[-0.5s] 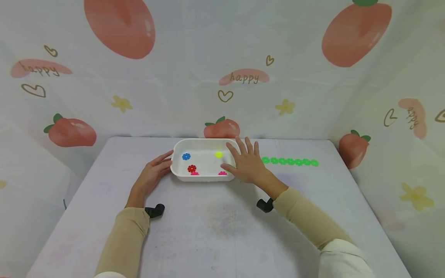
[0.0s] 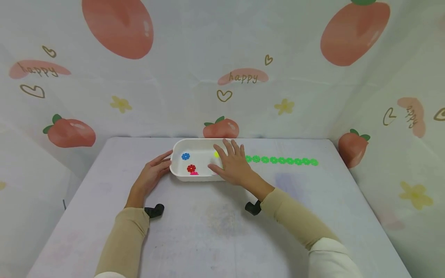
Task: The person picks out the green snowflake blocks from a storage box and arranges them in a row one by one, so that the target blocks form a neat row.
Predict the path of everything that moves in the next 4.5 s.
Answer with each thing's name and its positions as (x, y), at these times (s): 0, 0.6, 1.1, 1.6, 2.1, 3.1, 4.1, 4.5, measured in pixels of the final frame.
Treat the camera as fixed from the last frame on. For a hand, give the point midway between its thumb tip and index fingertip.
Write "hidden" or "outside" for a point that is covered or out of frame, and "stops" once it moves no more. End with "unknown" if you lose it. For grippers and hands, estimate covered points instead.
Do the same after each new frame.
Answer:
green snowflake block: hidden hidden hidden hidden hidden (205, 160) (219, 137) (235, 135)
right hand: (210, 156) (200, 155) (197, 155) (193, 158) (198, 154) (199, 161) (217, 136) (233, 133)

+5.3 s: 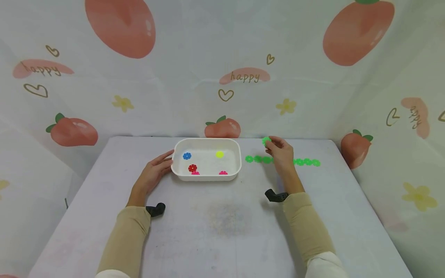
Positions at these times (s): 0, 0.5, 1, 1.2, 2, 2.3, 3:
green snowflake block: (266, 141) (284, 146) (301, 148) (308, 149) (324, 159) (325, 161) hidden
right hand: (266, 139) (284, 145) (302, 147) (310, 147) (327, 158) (328, 161) (321, 157)

